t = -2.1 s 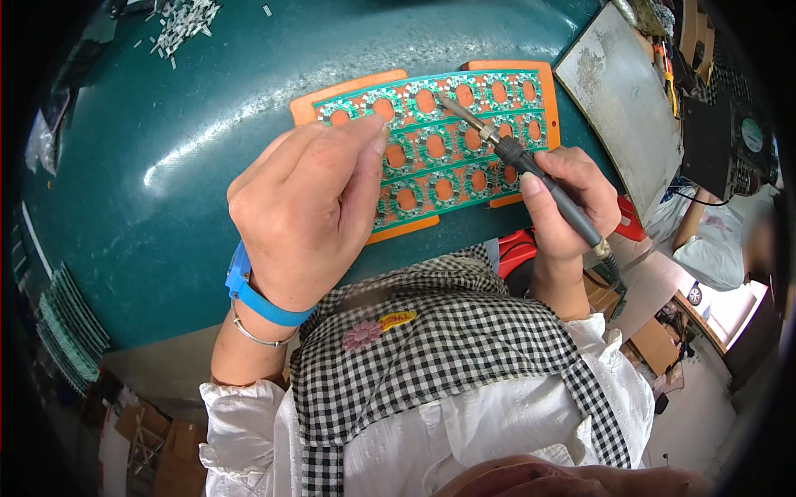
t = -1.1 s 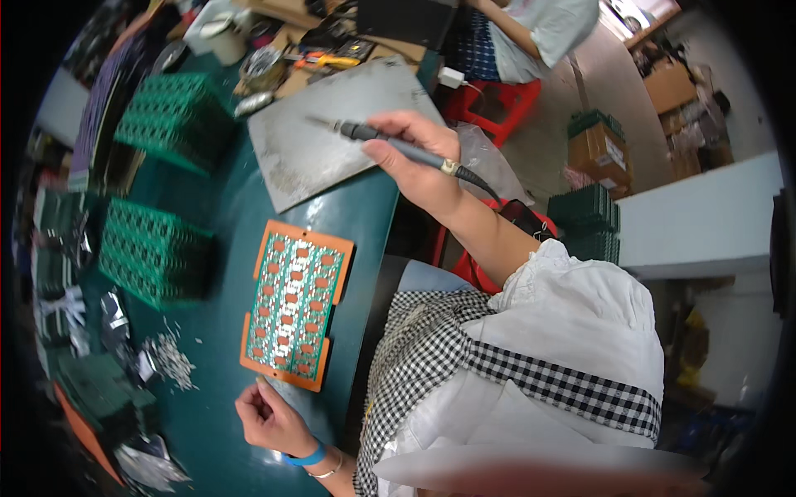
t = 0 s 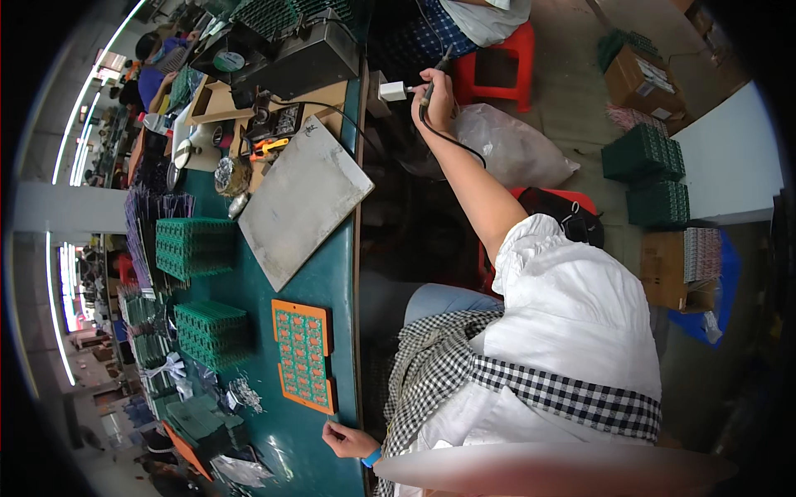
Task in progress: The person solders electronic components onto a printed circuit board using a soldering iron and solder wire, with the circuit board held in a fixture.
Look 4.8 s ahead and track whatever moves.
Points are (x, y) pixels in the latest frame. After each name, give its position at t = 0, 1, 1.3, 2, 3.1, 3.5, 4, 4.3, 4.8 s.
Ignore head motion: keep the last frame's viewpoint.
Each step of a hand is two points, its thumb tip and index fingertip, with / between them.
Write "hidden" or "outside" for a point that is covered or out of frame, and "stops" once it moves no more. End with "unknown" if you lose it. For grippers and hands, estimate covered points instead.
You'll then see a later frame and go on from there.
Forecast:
soldering iron with dark gray handle: (429, 91) (416, 81) (417, 104) hidden (426, 128) (388, 178) (303, 242) (277, 102) (217, 147)
thin silver solder wire: hidden hidden hidden hidden (356, 457) (328, 471) (270, 398) (273, 400) (278, 400)
left hand: (330, 423)/(329, 422) (330, 426)/(331, 425) (331, 427)/(332, 426) (318, 413)/(316, 412) (263, 435)/(265, 436) (240, 452)/(239, 450) (271, 407)/(273, 410) (278, 401)/(278, 407) (281, 403)/(281, 406)
right hand: (421, 89)/(425, 75) (413, 71)/(422, 56) (409, 98)/(422, 86) (447, 110)/(447, 103) (410, 126)/(410, 107) (368, 168)/(360, 156) (303, 241)/(292, 226) (267, 108)/(267, 100) (212, 164)/(215, 156)

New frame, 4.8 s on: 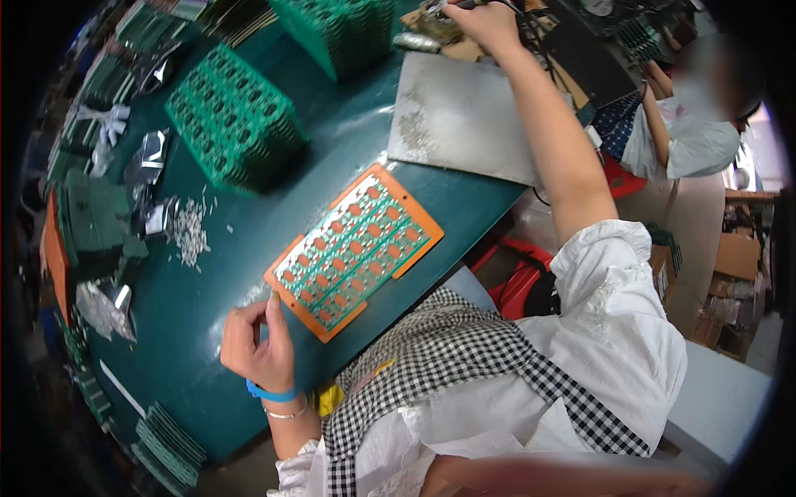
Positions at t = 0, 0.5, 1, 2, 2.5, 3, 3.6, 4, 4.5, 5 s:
soldering iron with dark gray handle: (473, 5) (483, 82) (398, 239) (389, 235) (387, 241) (430, 176) (485, 38) (409, 224) (396, 232) (402, 237)
thin silver solder wire: (269, 288) (309, 274) (318, 249) (323, 240) (324, 243) (313, 258) (310, 280) (315, 280) (316, 273) (315, 263)
left hand: (269, 294)/(268, 299) (308, 284)/(302, 284) (313, 262)/(308, 260) (324, 253)/(317, 250) (324, 258)/(317, 255) (310, 270)/(304, 270) (307, 292)/(302, 289) (311, 290)/(306, 287) (312, 284)/(306, 281) (309, 274)/(305, 270)
right hand: (451, 7)/(455, 5) (486, 92)/(488, 66) (397, 246)/(404, 227) (391, 244)/(394, 225) (388, 252)/(389, 233) (438, 181)/(447, 158) (475, 29)/(480, 16) (421, 225)/(419, 206) (403, 237)/(402, 220) (411, 244)/(411, 224)

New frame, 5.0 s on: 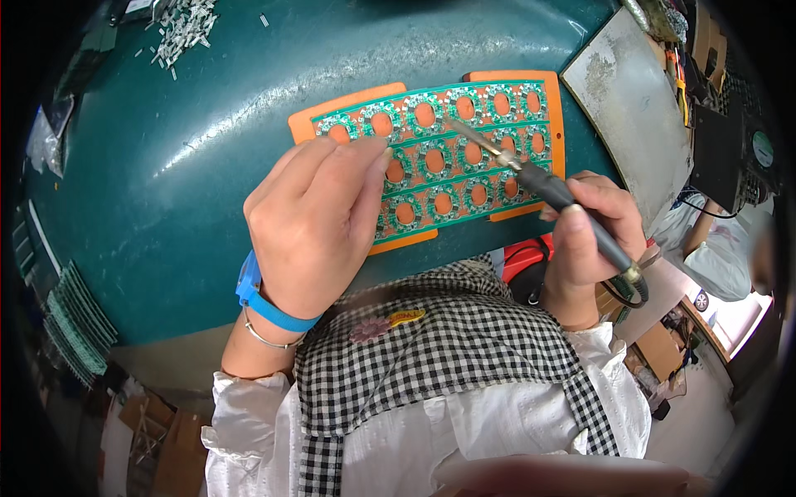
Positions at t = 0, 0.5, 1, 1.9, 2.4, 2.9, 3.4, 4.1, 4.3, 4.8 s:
soldering iron with dark gray handle: (547, 188) (516, 190) (518, 198) (494, 185) (517, 191) (476, 198) (514, 196) (454, 192) (454, 196) (439, 203)
thin silver solder wire: (397, 143) (407, 132) (405, 151) (385, 123) (362, 157) (366, 138) (325, 156) (345, 131) (346, 146) (327, 149)
left hand: (373, 154)/(376, 147) (381, 149)/(387, 139) (382, 172)/(385, 160) (362, 138)/(367, 132) (340, 162)/(343, 154) (345, 153)/(352, 138) (312, 167)/(305, 168) (328, 145)/(325, 138) (324, 160)/(320, 156) (304, 162)/(303, 158)
right hand: (555, 206)/(571, 183) (517, 202)/(537, 185) (518, 218)/(547, 193) (492, 200)/(522, 182) (515, 213)/(539, 188) (474, 217)/(502, 195) (512, 219)/(548, 191) (449, 211)/(482, 193) (453, 216)/(484, 197) (434, 222)/(466, 205)

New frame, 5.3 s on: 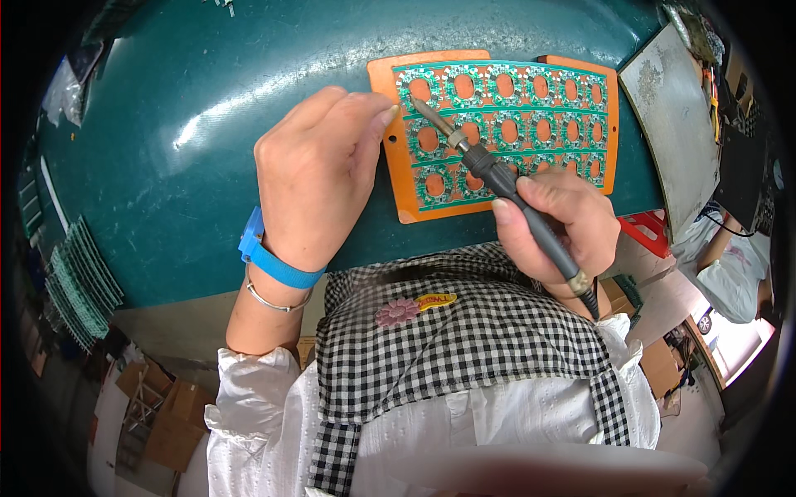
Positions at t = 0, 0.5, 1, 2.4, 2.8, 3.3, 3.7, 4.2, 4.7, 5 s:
soldering iron with dark gray handle: (500, 179) (530, 219) (518, 218) (525, 208) (552, 213) (550, 219) (569, 207) (559, 201) (595, 217) (567, 213)
thin silver solder wire: (403, 102) (393, 150) (427, 143) (432, 132) (449, 144) (453, 163) (469, 135) (469, 129) (484, 143) (490, 139)
left hand: (381, 116)/(380, 108) (365, 158)/(367, 154) (404, 155)/(405, 149) (409, 146)/(412, 139) (425, 154)/(433, 145) (429, 168)/(430, 163) (440, 150)/(444, 141) (446, 143)/(449, 131) (460, 152)/(467, 144) (467, 156)/(474, 146)
right hand: (492, 202)/(525, 187) (524, 238)/(561, 225) (508, 236)/(537, 228) (517, 226)/(548, 220) (549, 230)/(581, 224) (546, 233)/(575, 228) (564, 219)/(591, 214) (552, 215)/(583, 211) (584, 229)/(613, 225) (561, 226)/(591, 221)

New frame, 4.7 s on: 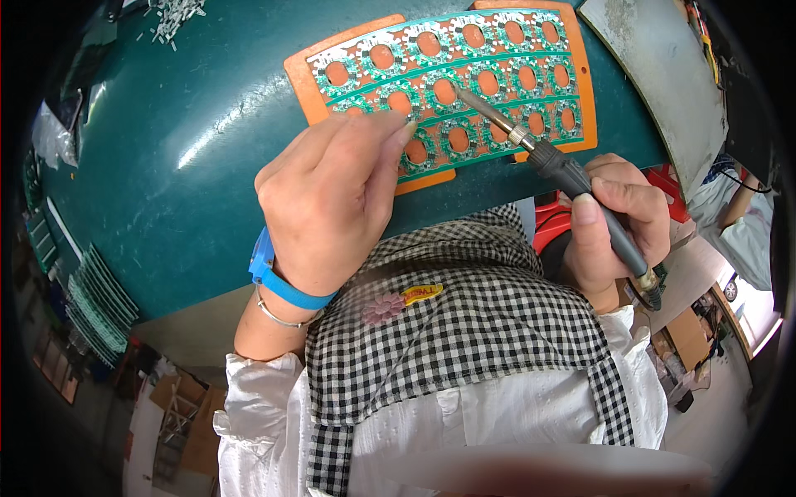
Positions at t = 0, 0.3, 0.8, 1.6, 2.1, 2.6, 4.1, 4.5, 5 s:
soldering iron with dark gray handle: (568, 176) (535, 176) (584, 176) (552, 162) (570, 165) (569, 165) (590, 154) (594, 159) (606, 143)
thin silver solder wire: (419, 114) (429, 110) (406, 110) (448, 100) (460, 100) (418, 111) (489, 88) (497, 97) (511, 74)
left hand: (396, 129)/(398, 120) (410, 132)/(408, 120) (396, 129)/(394, 123) (427, 117)/(427, 107) (440, 111)/(440, 103) (435, 109)/(426, 108) (470, 93)/(469, 92) (473, 110)/(474, 103) (492, 87)/(490, 76)
right hand: (558, 192)/(592, 183) (532, 192)/(565, 182) (579, 193)/(610, 180) (561, 180)/(583, 169) (571, 173)/(598, 169) (572, 179)/(598, 174) (597, 161)/(617, 162) (595, 167)/(615, 168) (612, 151)/(629, 152)

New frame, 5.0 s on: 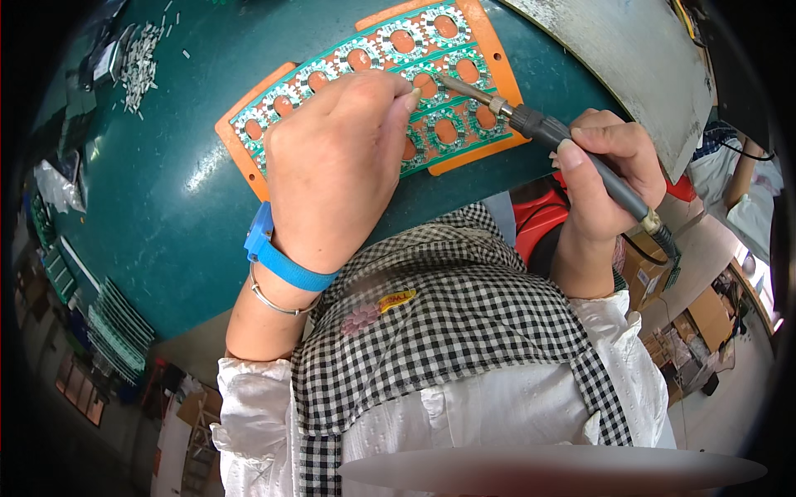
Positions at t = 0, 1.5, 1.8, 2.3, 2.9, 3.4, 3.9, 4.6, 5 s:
soldering iron with dark gray handle: (553, 135) (568, 143) (553, 127) (549, 120) (565, 126) (573, 169) (546, 173) (537, 184) (573, 192)
thin silver solder wire: (424, 83) (424, 91) (409, 72) (413, 69) (424, 85) (442, 115) (427, 125) (417, 133) (378, 148)
left hand: (408, 102)/(398, 93) (406, 102)/(399, 104) (396, 85)/(382, 86) (403, 81)/(386, 90) (410, 97)/(395, 102) (421, 128)/(417, 123) (410, 139)/(400, 139) (399, 149)/(392, 146) (370, 157)/(363, 155)
right hand: (562, 142)/(582, 140) (575, 149)/(596, 149) (566, 135)/(585, 134) (559, 129)/(578, 126) (574, 135)/(590, 132) (579, 175)/(600, 172) (550, 180)/(572, 179) (543, 194)/(565, 188) (576, 202)/(601, 192)

